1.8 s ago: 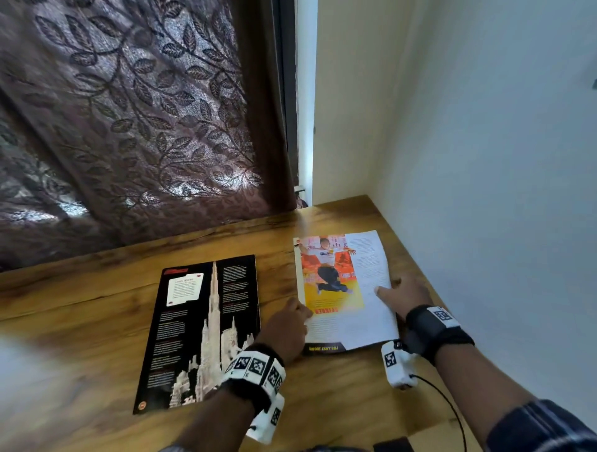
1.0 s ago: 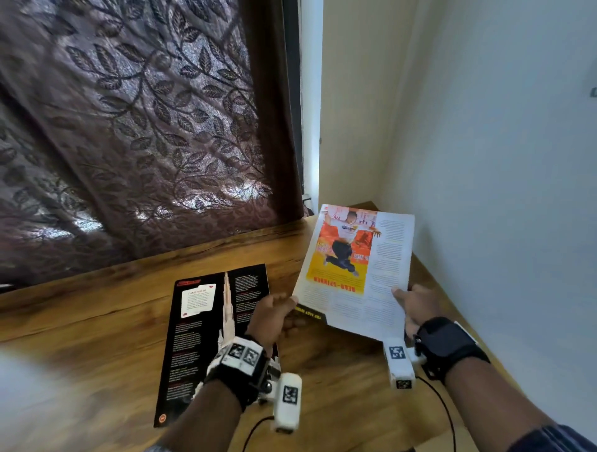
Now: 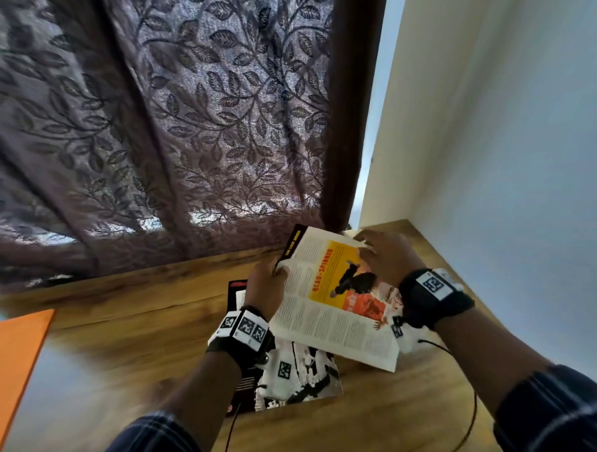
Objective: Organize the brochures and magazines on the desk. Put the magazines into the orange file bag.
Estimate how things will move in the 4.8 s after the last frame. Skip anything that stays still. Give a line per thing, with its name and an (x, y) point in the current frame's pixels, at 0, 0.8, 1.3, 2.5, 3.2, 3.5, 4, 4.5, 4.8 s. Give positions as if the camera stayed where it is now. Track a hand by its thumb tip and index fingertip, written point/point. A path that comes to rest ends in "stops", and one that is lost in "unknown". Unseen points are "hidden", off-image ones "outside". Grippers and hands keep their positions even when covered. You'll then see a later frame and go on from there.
white magazine with yellow-orange picture: (338, 298) (282, 340) (276, 345) (284, 279) (355, 300) (417, 310) (427, 313) (433, 313) (433, 313)
left hand: (288, 267)/(290, 269) (236, 339)/(232, 312) (230, 342)/(229, 317) (230, 275)/(238, 266) (319, 304)/(325, 291) (383, 314)/(379, 303) (391, 316)/(375, 303) (303, 345)/(289, 333) (211, 389)/(199, 372)
right hand: (360, 248)/(355, 238) (321, 320)/(324, 323) (318, 323)/(325, 327) (326, 275)/(319, 265) (410, 311)/(405, 305) (477, 319)/(472, 311) (472, 312)/(470, 300) (333, 335)/(346, 310) (237, 367)/(260, 335)

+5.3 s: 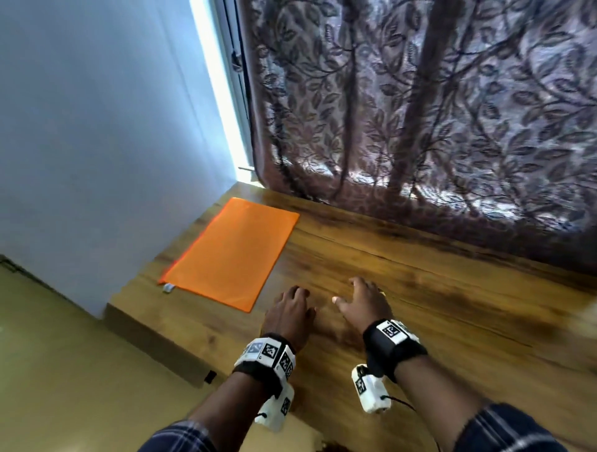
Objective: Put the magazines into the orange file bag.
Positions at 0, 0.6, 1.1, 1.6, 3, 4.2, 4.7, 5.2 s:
orange file bag: (236, 252) (238, 252) (240, 255) (287, 271) (495, 375) (528, 376) (530, 372) (533, 371)
left hand: (314, 306)/(308, 291) (243, 275)/(236, 255) (231, 264)/(233, 259) (247, 255)/(237, 246) (431, 335)/(434, 317) (490, 360)/(486, 322) (484, 362)/(485, 321) (499, 348)/(482, 310)
right hand: (332, 296)/(349, 281) (270, 261)/(288, 257) (268, 257)/(275, 253) (315, 275)/(318, 270) (586, 428)/(592, 421) outside outside outside/(588, 352)

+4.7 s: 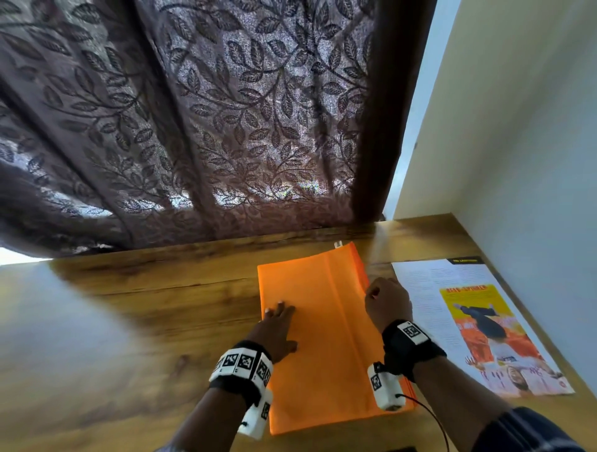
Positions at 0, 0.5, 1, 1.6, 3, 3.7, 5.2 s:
white magazine with yellow-orange picture: (474, 322) (474, 322) (474, 322) (458, 324) (463, 273) (434, 297) hidden
orange file bag: (326, 334) (327, 333) (308, 334) (301, 328) (302, 331) (302, 334) (339, 315)
left hand: (295, 345)/(291, 304) (300, 327)/(286, 297) (337, 331)/(317, 286) (443, 372)/(432, 329) (380, 315)/(347, 298) (347, 315)/(339, 317) (388, 315)/(384, 310)
right hand: (376, 295)/(369, 296) (367, 295)/(356, 294) (463, 306)/(469, 305) (502, 321)/(528, 320) (503, 293)/(499, 284) (471, 316)/(466, 323) (375, 329)/(370, 333)

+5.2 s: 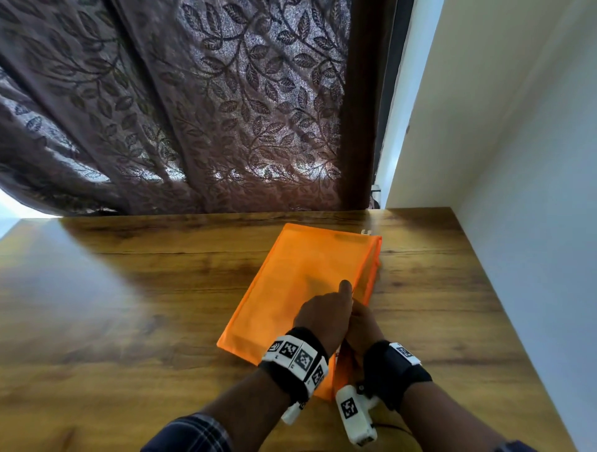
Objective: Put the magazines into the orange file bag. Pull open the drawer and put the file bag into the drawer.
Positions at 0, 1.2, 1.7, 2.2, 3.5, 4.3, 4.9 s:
white magazine with yellow-orange picture: hidden (343, 301) (361, 311) (371, 334) (377, 340) stops
orange file bag: (303, 296) (343, 301) (361, 308) (372, 330) (377, 336) stops
left hand: (346, 301)/(344, 296) (318, 349)/(289, 296) (314, 346)/(290, 305) (337, 382)/(300, 321) outside outside outside
right hand: (338, 314)/(332, 318) (371, 342)/(379, 333) (418, 350)/(425, 346) (433, 384)/(441, 351) outside outside outside

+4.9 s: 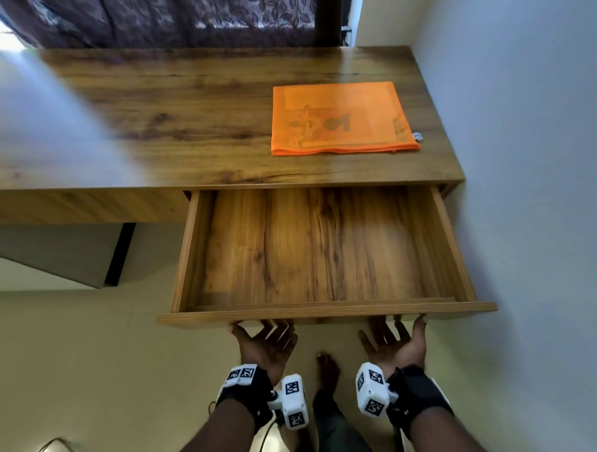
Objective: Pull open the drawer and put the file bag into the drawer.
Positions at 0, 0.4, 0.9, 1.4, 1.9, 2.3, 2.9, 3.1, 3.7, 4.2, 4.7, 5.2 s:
white magazine with yellow-orange picture: (340, 120) (340, 120) (340, 120) (340, 120) (339, 120) (333, 128) (337, 219) (337, 262) (319, 254) stops
orange file bag: (340, 118) (340, 118) (340, 118) (340, 118) (339, 118) (333, 126) (337, 217) (337, 261) (319, 252) stops
wooden desk drawer: (322, 253) (325, 258) (325, 258) (325, 258) (325, 258) (325, 258) (325, 258) (325, 258) (325, 258) (325, 258) (323, 257) (321, 231)
left hand: (229, 320)/(272, 322) (278, 344)/(289, 339) (305, 266)/(313, 274) (287, 156)/(280, 159) (282, 145)/(268, 142) (285, 150)/(280, 152) (261, 251)/(262, 248) (253, 302)/(256, 294) (245, 283)/(252, 278) (260, 294)/(258, 292) (285, 316)/(301, 302) (288, 257)/(295, 203)
right hand: (425, 312)/(391, 311) (438, 321)/(407, 323) (416, 252)/(397, 255) (406, 153)/(406, 155) (399, 127)/(406, 134) (399, 137)/(402, 140) (421, 243)/(421, 239) (425, 291)/(424, 286) (398, 274)/(395, 261) (391, 277)/(389, 276) (358, 319)/(352, 300) (352, 257)/(358, 209)

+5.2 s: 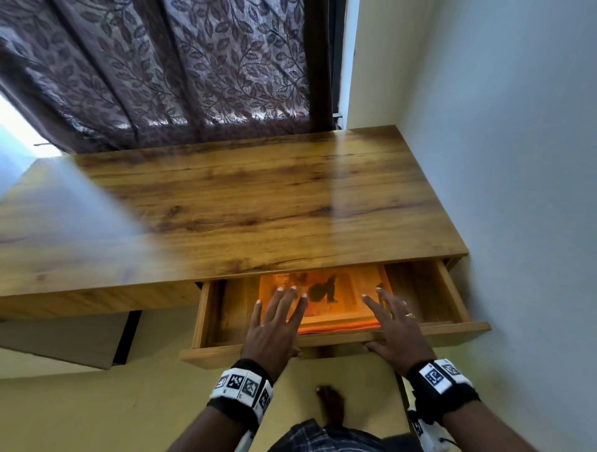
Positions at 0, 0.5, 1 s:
wooden desk drawer: (331, 315) (329, 281) (318, 276)
left hand: (299, 350)/(302, 295) (293, 289)/(288, 245) (278, 279)/(268, 245)
right hand: (365, 346)/(366, 295) (353, 289)/(344, 250) (311, 267)/(323, 245)

